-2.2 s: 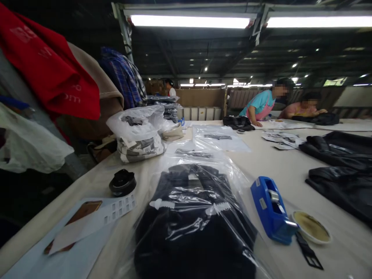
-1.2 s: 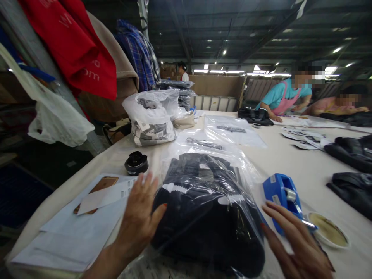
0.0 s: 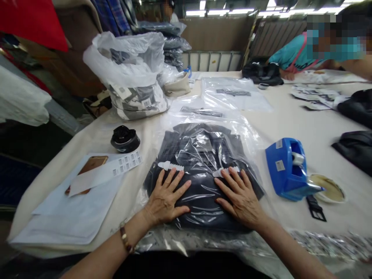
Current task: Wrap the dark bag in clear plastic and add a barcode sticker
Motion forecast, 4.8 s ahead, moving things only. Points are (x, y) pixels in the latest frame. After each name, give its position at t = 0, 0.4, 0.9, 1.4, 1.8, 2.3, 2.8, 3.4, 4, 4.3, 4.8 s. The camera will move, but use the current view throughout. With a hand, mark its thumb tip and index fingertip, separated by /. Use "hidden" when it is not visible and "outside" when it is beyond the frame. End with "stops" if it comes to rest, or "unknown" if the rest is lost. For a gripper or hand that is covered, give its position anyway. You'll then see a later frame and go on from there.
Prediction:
left hand: (187, 207)/(190, 182) (186, 228)/(195, 200) (193, 222)/(205, 201) (202, 218)/(220, 215) (202, 213)/(221, 211) (203, 215)/(223, 218) (202, 213)/(223, 218) (202, 214)/(223, 217) (202, 215)/(223, 217) (202, 214)/(223, 217) (199, 211)/(223, 217)
right hand: (219, 197)/(214, 180) (225, 234)/(219, 206) (224, 219)/(219, 198) (249, 269)/(237, 256) (268, 255)/(250, 238) (265, 238)/(256, 232) (250, 247)/(254, 231) outside/(204, 269) (207, 265)/(204, 273) outside outside

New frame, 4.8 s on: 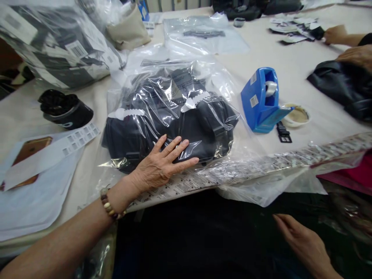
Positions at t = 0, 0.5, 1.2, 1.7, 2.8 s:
left hand: (173, 164)/(196, 160) (175, 164)/(197, 160) (175, 161)/(195, 156) (178, 151)/(188, 140) (177, 143)/(181, 146)
right hand: (274, 220)/(272, 217) (245, 179)/(247, 177) (242, 160)/(237, 166) (250, 150)/(244, 155) (214, 165)/(214, 174)

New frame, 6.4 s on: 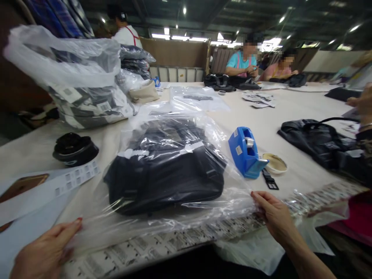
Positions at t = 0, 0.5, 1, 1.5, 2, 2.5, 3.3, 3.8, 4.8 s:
right hand: (250, 191)/(251, 197) (251, 194)/(250, 196) (253, 196)/(255, 193) (215, 217)/(205, 212) (215, 219)/(205, 212) (216, 223)/(206, 216) (210, 205)/(212, 210) (214, 199)/(219, 206) (218, 196)/(222, 199)

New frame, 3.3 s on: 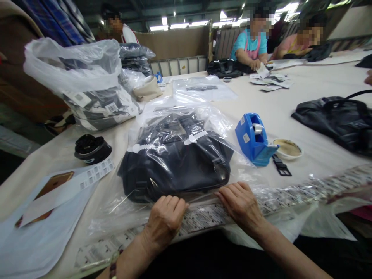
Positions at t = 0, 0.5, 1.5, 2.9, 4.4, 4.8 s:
left hand: (188, 204)/(183, 211) (184, 192)/(179, 204) (197, 191)/(204, 190) stops
right hand: (218, 192)/(221, 197) (221, 186)/(228, 193) (226, 184)/(230, 187) (266, 129)/(265, 137) (235, 208)/(244, 218) (213, 182)/(215, 187)

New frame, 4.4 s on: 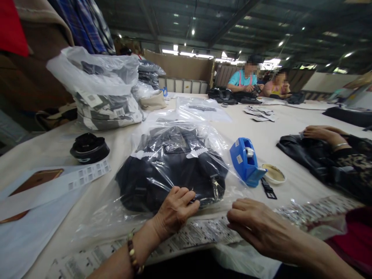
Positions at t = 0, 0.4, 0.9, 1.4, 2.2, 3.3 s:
left hand: (195, 205)/(199, 204) (196, 205)/(198, 204) (196, 205)/(198, 204) (196, 204)/(198, 204) (137, 223)/(143, 211) (124, 212)/(116, 223)
right hand: (230, 223)/(237, 233) (209, 197)/(211, 201) (209, 197)/(210, 188) (220, 199)/(214, 195) (213, 222)/(202, 207) (215, 220)/(200, 209)

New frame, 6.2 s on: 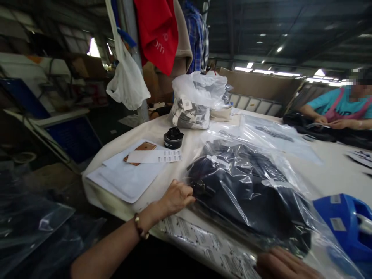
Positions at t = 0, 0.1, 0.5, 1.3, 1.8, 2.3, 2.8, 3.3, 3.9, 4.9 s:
dark bag in clear plastic wrap: (247, 188) (247, 191) (237, 188) (232, 184) (233, 183) (238, 182) (242, 185) (246, 187) (239, 181) (236, 173)
left hand: (194, 200)/(189, 202) (195, 200)/(189, 202) (194, 199)/(190, 201) (186, 196)/(187, 200) (186, 196)/(188, 201) (185, 196)/(187, 201) (182, 192)/(185, 198) unknown

